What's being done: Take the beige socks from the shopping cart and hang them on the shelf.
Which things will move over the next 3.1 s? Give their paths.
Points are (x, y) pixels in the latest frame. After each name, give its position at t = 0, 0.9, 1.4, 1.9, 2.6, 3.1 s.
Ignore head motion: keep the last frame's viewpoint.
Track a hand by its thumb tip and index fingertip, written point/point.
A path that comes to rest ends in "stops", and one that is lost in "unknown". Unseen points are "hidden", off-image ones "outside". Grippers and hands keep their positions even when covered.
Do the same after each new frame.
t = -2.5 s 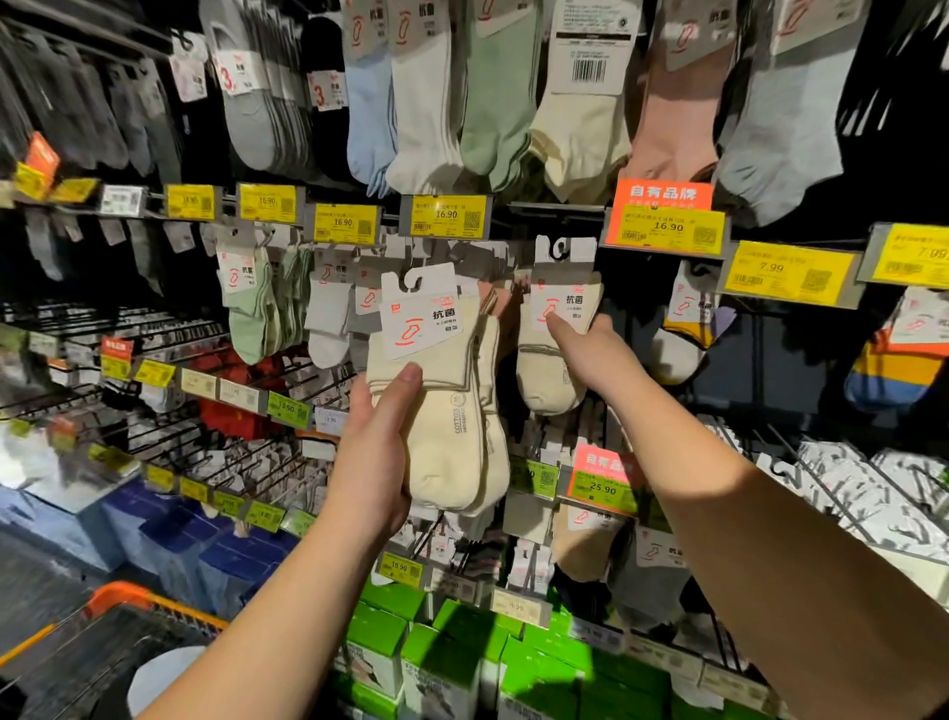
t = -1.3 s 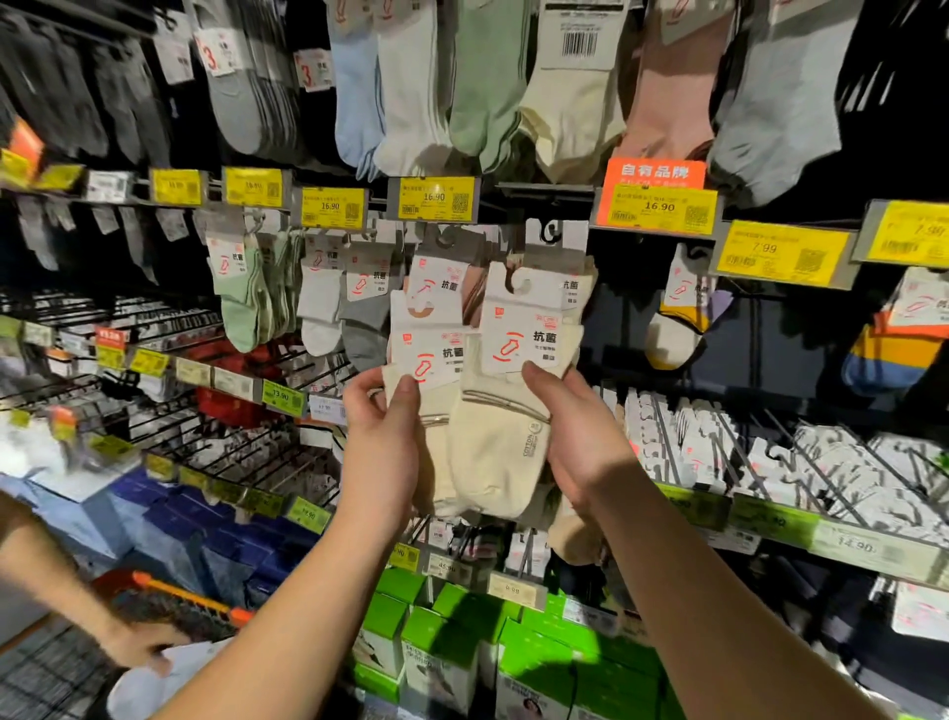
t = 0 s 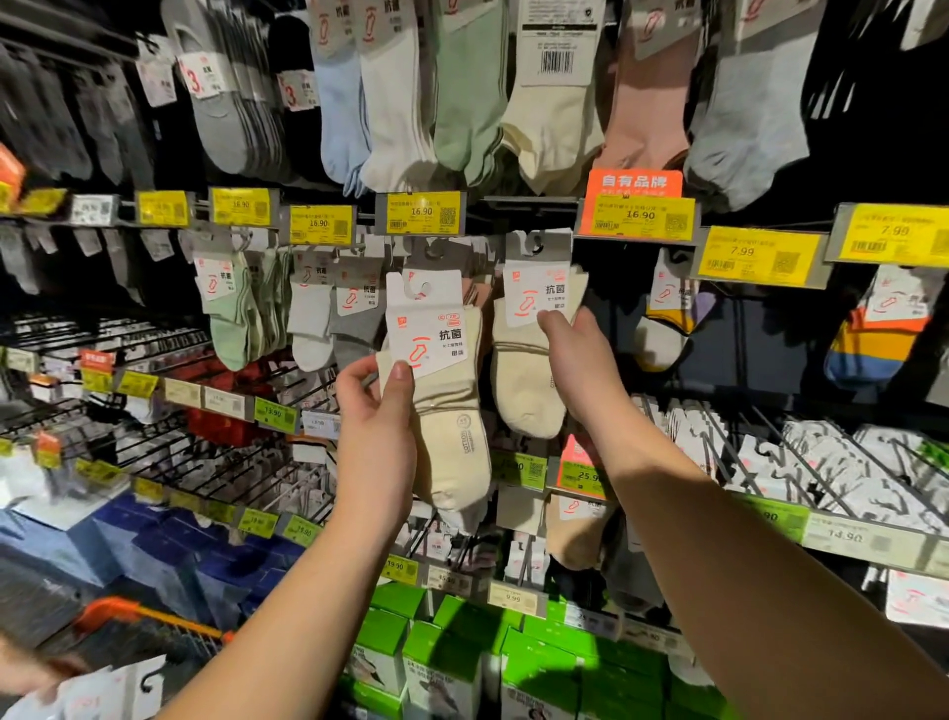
beige sock pair: (443, 398) (462, 396) (517, 368) (531, 341) stops
left hand: (398, 362)/(390, 357) (427, 363)/(407, 357) (491, 340)/(479, 322) (496, 317)/(489, 316) (498, 314)/(486, 316) (501, 398)/(500, 396)
right hand: (550, 308)/(552, 303) (552, 360)/(541, 368) (524, 329)/(519, 323) (536, 296)/(536, 300) (530, 302)/(542, 318) (602, 421)/(611, 420)

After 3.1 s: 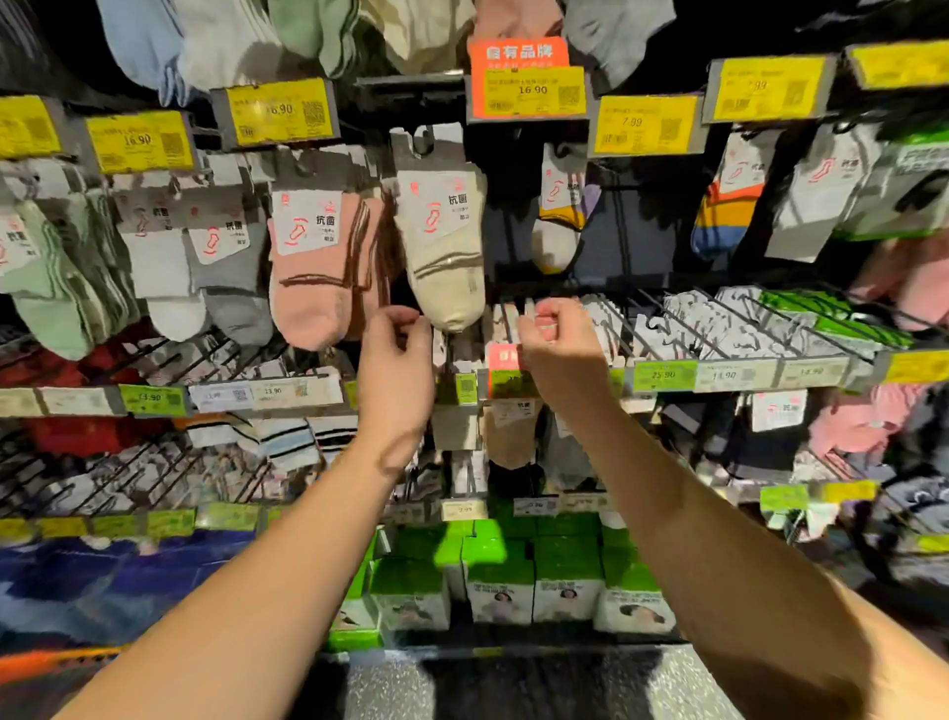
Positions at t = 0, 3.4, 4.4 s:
beige sock pair: hidden outside (815, 476)
left hand: (420, 317)/(418, 316) outside (800, 453)/(776, 439)
right hand: (523, 319)/(530, 318) outside (868, 433)/(852, 434)

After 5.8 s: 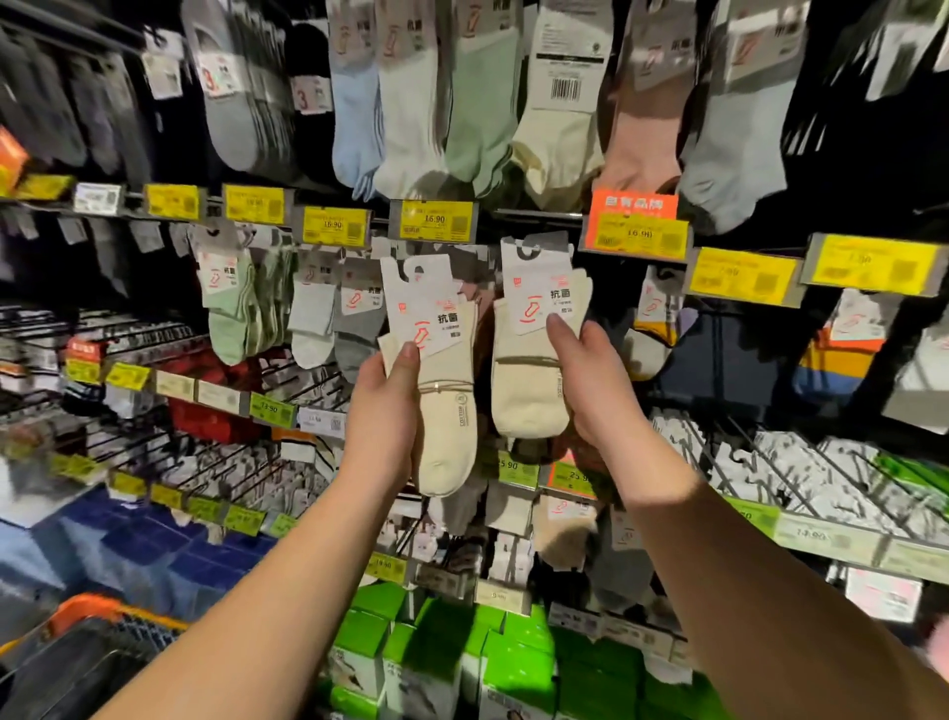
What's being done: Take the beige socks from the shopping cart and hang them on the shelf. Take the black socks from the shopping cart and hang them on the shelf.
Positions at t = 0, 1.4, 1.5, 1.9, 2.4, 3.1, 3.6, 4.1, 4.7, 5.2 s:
beige sock pair: (532, 349) (541, 336) (544, 334) hidden hidden hidden hidden hidden hidden hidden
beige sock pair: (437, 382) (484, 378) (487, 378) (519, 372) (530, 357) stops
left hand: (411, 340)/(417, 340) (463, 337)/(471, 333) (465, 340)/(472, 334) (501, 338)/(509, 331) (525, 310)/(510, 325) (511, 326)/(491, 339) (537, 498)/(542, 501) outside outside outside
right hand: (551, 307)/(550, 315) (547, 314)/(561, 334) (546, 322)/(565, 341) (559, 324)/(544, 350) (549, 308)/(544, 333) (535, 327)/(562, 363) (624, 567)/(631, 593) outside outside outside

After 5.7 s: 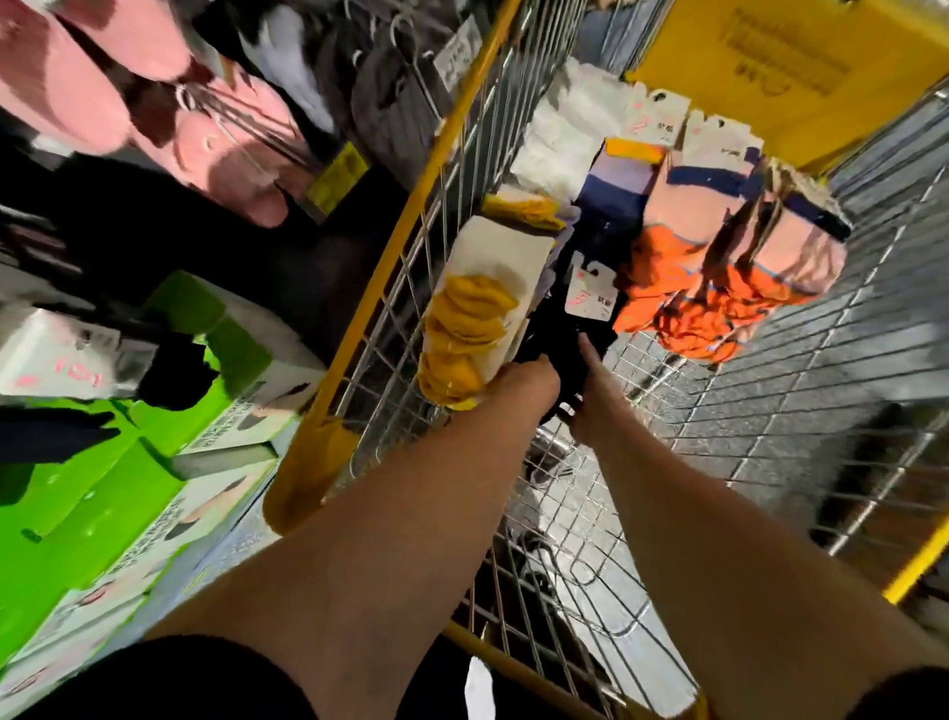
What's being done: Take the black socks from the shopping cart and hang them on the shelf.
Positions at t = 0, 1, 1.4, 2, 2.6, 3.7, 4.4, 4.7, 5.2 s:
black sock pair: (571, 338) (581, 398) (658, 415) hidden hidden hidden hidden hidden hidden
left hand: (532, 355)/(520, 369) (591, 387)/(578, 398) (690, 330)/(672, 372) unknown
right hand: (569, 328)/(557, 354) (599, 362)/(568, 384) (670, 364)/(628, 381) unknown

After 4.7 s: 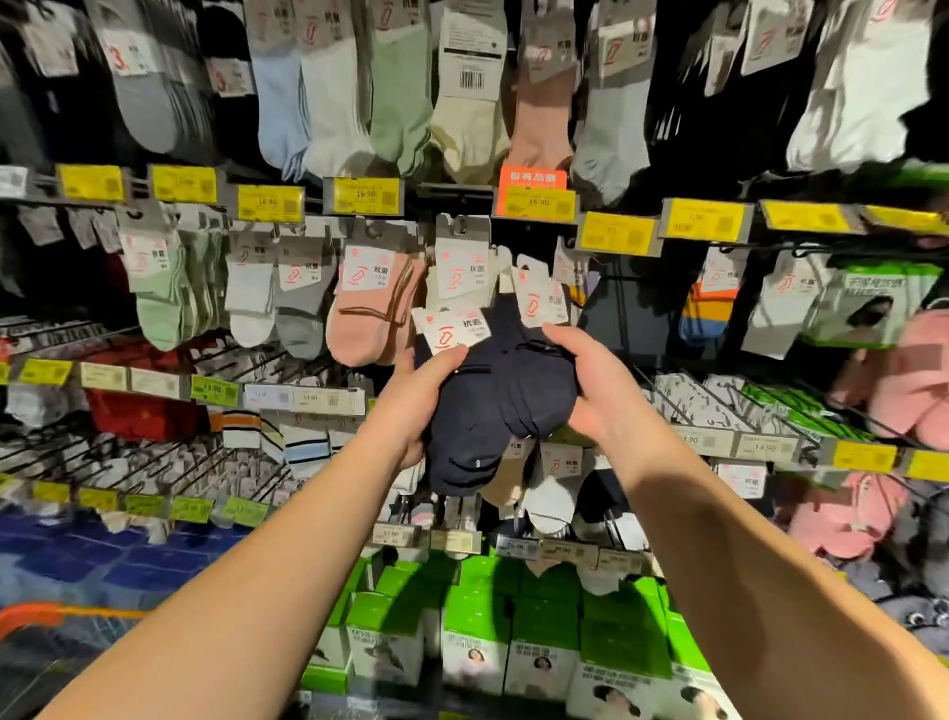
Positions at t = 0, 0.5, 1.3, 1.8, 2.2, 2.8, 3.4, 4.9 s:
black sock pair: (535, 364) (537, 308) (530, 296) (529, 293) (546, 275) (546, 275) hidden hidden
black sock pair: (466, 401) (449, 366) (456, 347) (462, 358) (484, 376) (519, 379) (545, 332) (526, 294)
black sock pair: hidden hidden hidden hidden hidden (525, 340) (496, 341) (517, 331)
left hand: (464, 348)/(439, 342) (431, 316)/(448, 320) (439, 295)/(464, 302) (445, 305)/(463, 309) (477, 326)/(458, 327) (473, 326)/(450, 314) (437, 327)/(408, 316) (455, 323)/(424, 310)
right hand: (538, 330)/(524, 328) (533, 291)/(553, 277) (536, 281)/(558, 277) (529, 296)/(560, 294) (530, 324)/(516, 347) (524, 353)/(512, 347) (553, 311)/(543, 301) (536, 291)/(551, 300)

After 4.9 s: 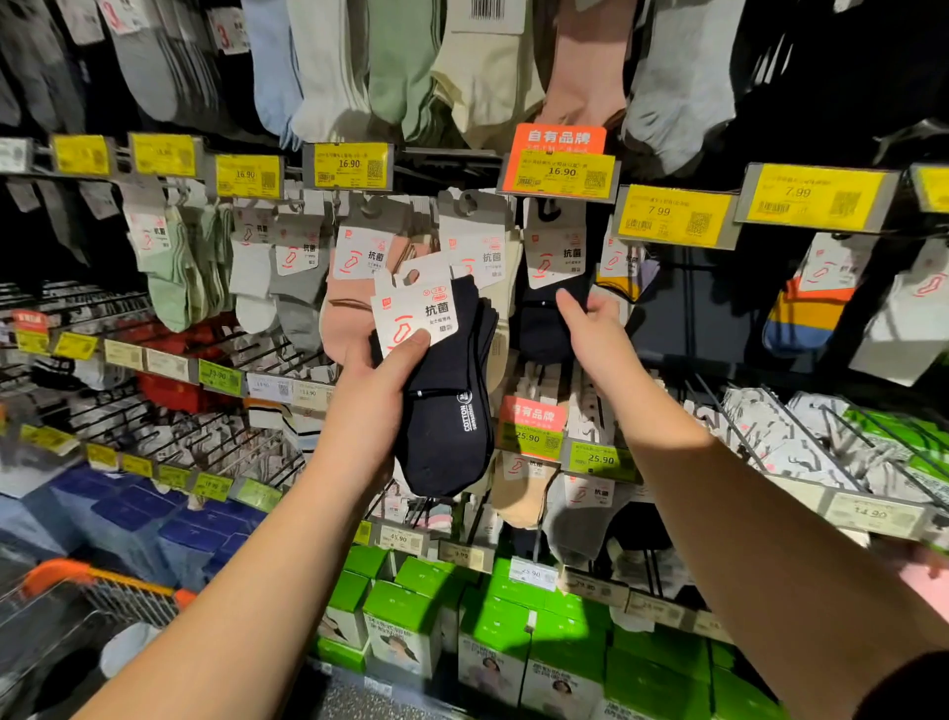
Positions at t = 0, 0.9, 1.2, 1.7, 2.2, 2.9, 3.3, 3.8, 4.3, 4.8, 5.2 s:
black sock pair: (437, 386) (498, 413) (517, 418) (591, 334) (567, 301) (560, 289) (568, 270) (568, 270) hidden hidden hidden
black sock pair: hidden hidden (450, 401) (434, 382) (447, 380) (458, 380) (461, 383) (515, 372) (542, 319) (548, 307) (546, 297)
left hand: (429, 334)/(406, 311) (456, 355)/(449, 316) (465, 376)/(437, 324) (421, 361)/(404, 329) (437, 357)/(420, 325) (450, 354)/(434, 323) (452, 356)/(435, 325) (507, 345)/(493, 310) (518, 299)/(504, 278) (528, 328)/(516, 298) (537, 346)/(532, 312)
right hand: (562, 287)/(587, 296) (513, 369)/(505, 356) (537, 374)/(520, 361) (587, 292)/(579, 283) (568, 257)/(566, 256) (569, 262)/(587, 278) (579, 288)/(600, 296) (543, 333)/(528, 341) (559, 269)/(558, 281) (563, 266)/(569, 276) (556, 272)/(586, 281)

